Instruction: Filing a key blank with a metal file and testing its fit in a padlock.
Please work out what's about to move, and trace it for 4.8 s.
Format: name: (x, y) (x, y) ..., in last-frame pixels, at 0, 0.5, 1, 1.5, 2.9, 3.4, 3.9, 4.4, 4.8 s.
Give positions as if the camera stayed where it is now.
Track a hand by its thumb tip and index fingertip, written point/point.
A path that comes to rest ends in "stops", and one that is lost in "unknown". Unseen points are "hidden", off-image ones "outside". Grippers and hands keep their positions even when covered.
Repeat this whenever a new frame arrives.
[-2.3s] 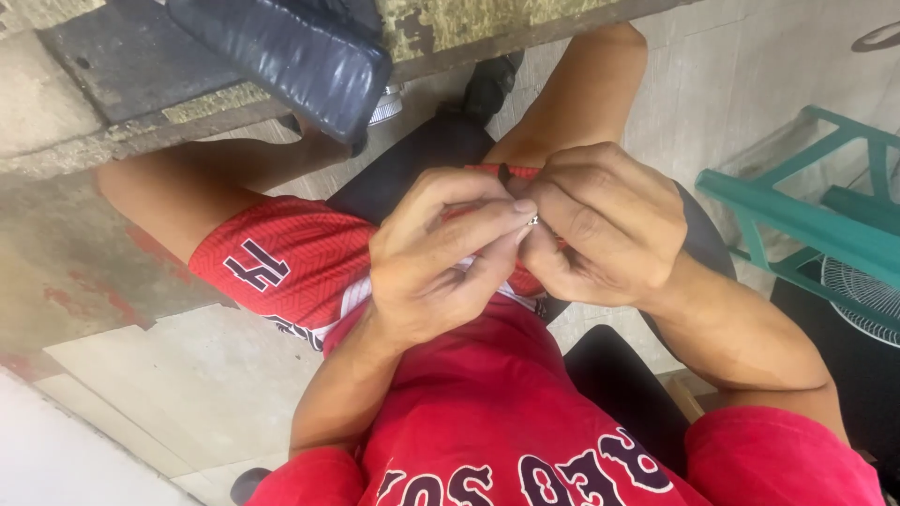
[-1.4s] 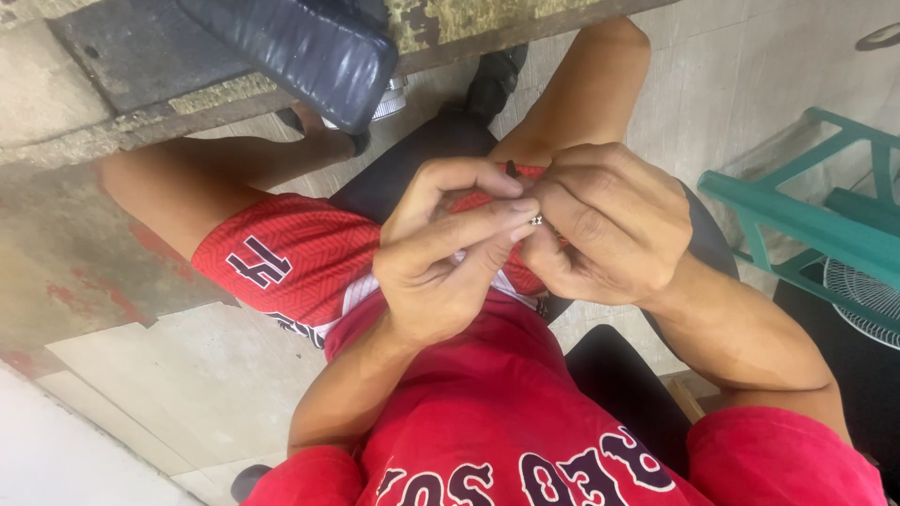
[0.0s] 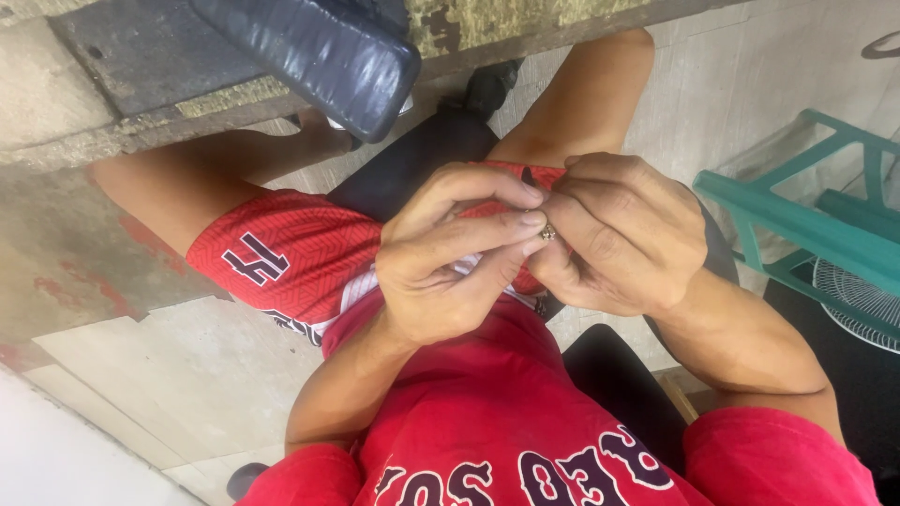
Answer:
silver key blank: (546, 231) (547, 233) (544, 260) (545, 275) (504, 221) (505, 238) (496, 243) stops
key with black plastic head: (548, 233) (548, 236) (547, 262) (546, 279) (513, 227) (512, 242) (503, 247) stops
left hand: (536, 232)/(537, 224) (537, 232)/(537, 223) (533, 253)/(540, 256) (564, 298)/(535, 264) (490, 231)/(482, 211) (465, 245)/(489, 223) (452, 247)/(483, 228) (451, 242)/(473, 225) (454, 238)/(474, 227)
right hand: (539, 228)/(540, 195) (542, 218)/(541, 196) (534, 251)/(543, 217) (544, 304)/(547, 231) (530, 223)/(543, 210) (525, 234)/(543, 222) (515, 225)/(527, 228) (504, 237)/(518, 230) (506, 243)/(525, 225)

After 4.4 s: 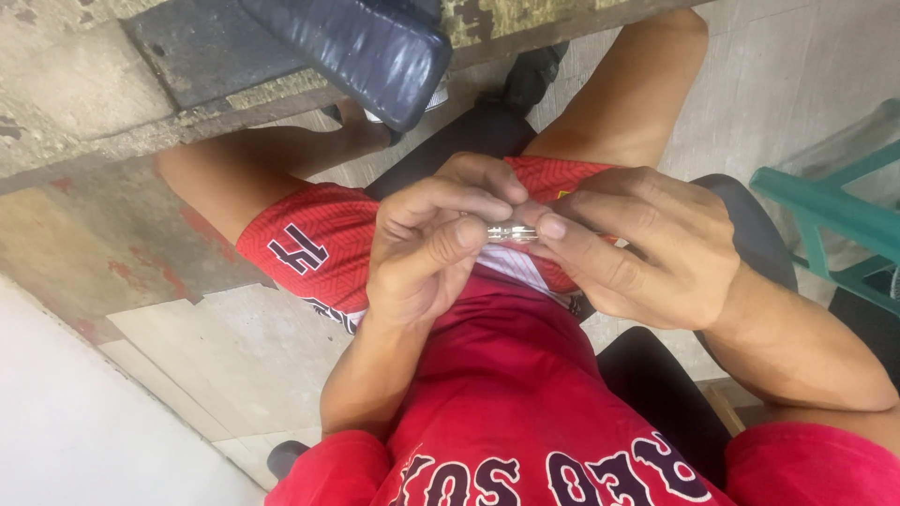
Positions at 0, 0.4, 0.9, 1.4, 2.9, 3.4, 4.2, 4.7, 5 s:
silver key blank: (516, 232) (520, 228) (542, 206) (535, 209) (514, 181) (536, 200) (543, 208) (583, 168) (565, 167)
key with black plastic head: (522, 236) (525, 234) (551, 209) (545, 212) (531, 201) (547, 210) (550, 215) (596, 168) (578, 163)
left hand: (475, 229)/(498, 213) (477, 226)/(498, 215) (517, 218)/(510, 185) (526, 212)/(528, 193) (510, 193)/(520, 168) (488, 193)/(512, 193) (512, 195)/(521, 207) (488, 198)/(504, 190) (526, 188)/(525, 155)
right hand: (531, 227)/(544, 219) (533, 233)/(551, 213) (543, 226)/(560, 175) (536, 234)/(549, 180) (540, 190)/(541, 185) (536, 205)/(558, 183) (534, 211)/(550, 193) (597, 187)/(604, 158) (586, 173)/(583, 164)

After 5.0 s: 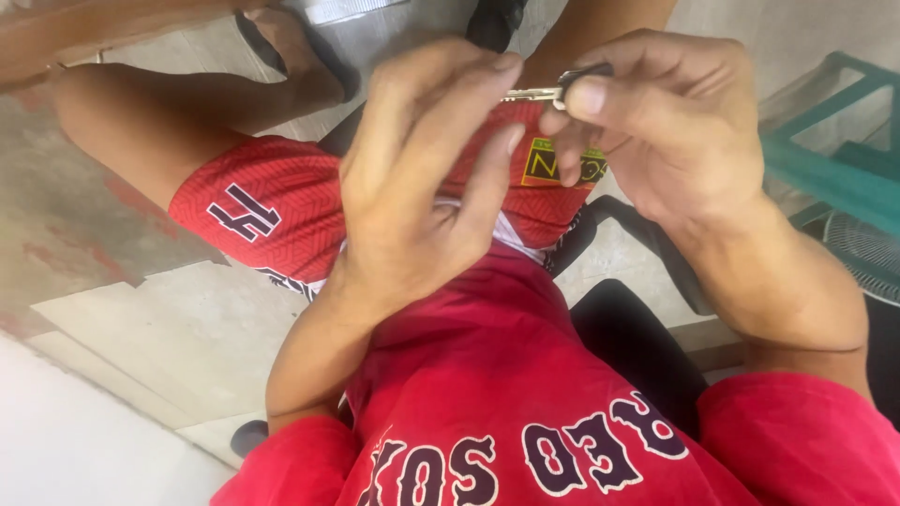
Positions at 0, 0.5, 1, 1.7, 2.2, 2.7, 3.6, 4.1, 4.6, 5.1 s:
silver key blank: (546, 93) (548, 102) (538, 100) (538, 95) (535, 94) (538, 97) (539, 99) (535, 97) (535, 96) (536, 108)
left hand: (504, 114)/(505, 63) (518, 97)/(525, 89) (493, 94)/(513, 96) (506, 82)/(516, 84) (509, 84)/(515, 82) (503, 89)/(515, 92) (500, 106)/(516, 96) (503, 103)/(513, 90) (517, 102)/(512, 92) (520, 117)/(506, 107)
right hand: (572, 98)/(567, 89) (558, 106)/(555, 98) (544, 115)/(548, 97) (550, 112)/(552, 87) (553, 97)/(587, 108) (556, 102)/(563, 104) (555, 108)/(567, 104) (551, 102)/(563, 103) (551, 102)/(567, 101) (554, 119)/(559, 97)

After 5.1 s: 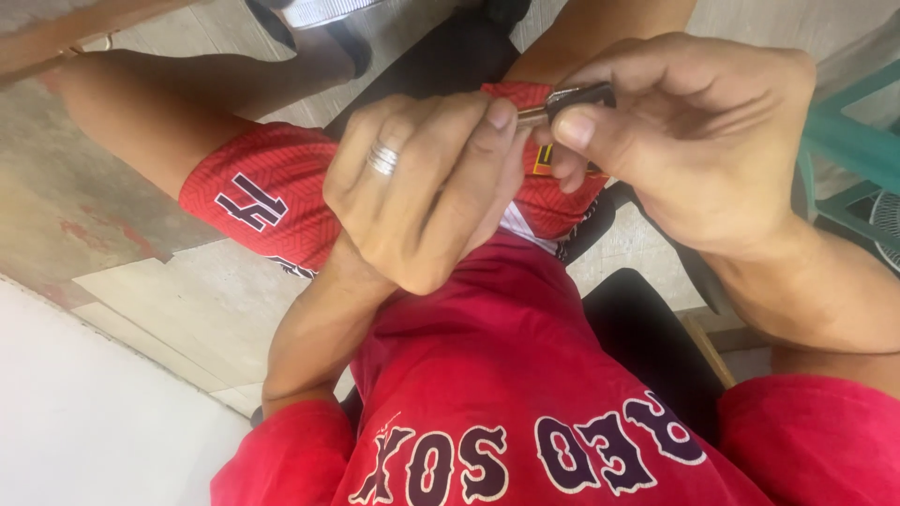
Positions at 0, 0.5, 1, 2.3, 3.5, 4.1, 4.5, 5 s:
silver key blank: (537, 112) (542, 127) (542, 130) (830, 108) hidden hidden hidden hidden
key with black plastic head: (560, 104) (567, 122) (572, 127) hidden hidden hidden hidden hidden
flat metal file with dark taped handle: outside outside outside outside outside (148, 35) (192, 112) outside
left hand: (517, 126)/(499, 117) (507, 131)/(499, 131) (488, 163)/(497, 132) (773, 320)/(805, 176) unknown
right hand: (559, 121)/(567, 94) (556, 139)/(565, 112) (586, 168)/(585, 107) (825, 158)/(836, 129) (94, 234)/outside (111, 231)/outside (150, 273)/outside (64, 193)/outside

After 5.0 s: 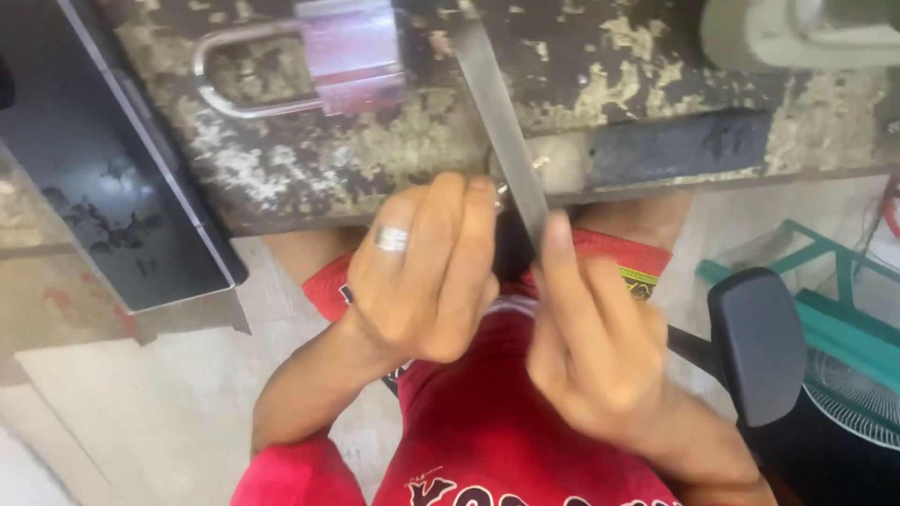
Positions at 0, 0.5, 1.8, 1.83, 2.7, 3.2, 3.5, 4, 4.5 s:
silver key blank: (512, 183) (518, 187) (526, 193) (533, 192) (522, 203) (529, 181) (527, 187) (532, 187) (540, 190)
flat metal file with dark taped handle: (512, 155) (509, 131) (501, 154) (511, 166) (529, 248) (555, 254) (545, 145) (546, 151) (547, 225)
left hand: (451, 252)/(477, 186) (462, 258)/(484, 188) (467, 211)/(493, 194) (476, 212)/(493, 187) (498, 217)/(499, 191) (502, 178)/(497, 186) (506, 196)/(497, 192) (504, 218)/(501, 186) (478, 244)/(502, 191)
right hand: (557, 274)/(564, 224) (547, 246)/(555, 197) (555, 260)/(560, 217) (557, 274)/(568, 233) (557, 316)/(575, 277) (585, 320)/(596, 290) (584, 248)/(603, 208) (590, 267)/(604, 229) (590, 308)/(605, 279)

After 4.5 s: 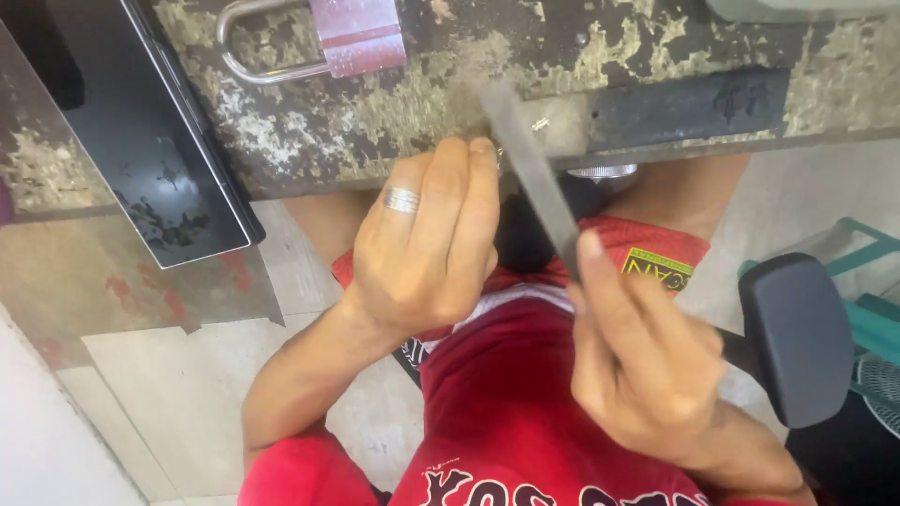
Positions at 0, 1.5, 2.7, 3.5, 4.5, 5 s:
flat metal file with dark taped handle: (547, 200) (559, 187) (511, 124) (504, 125) (535, 185) (526, 165)
left hand: (451, 196)/(480, 149) (445, 195)/(485, 154) (472, 171)/(475, 143) (468, 192)/(485, 148) stops
right hand: (583, 278)/(593, 243) (604, 267)/(608, 232) (546, 236)/(561, 182) (547, 250)/(574, 234) (563, 268)/(591, 234) (558, 264)/(575, 214)

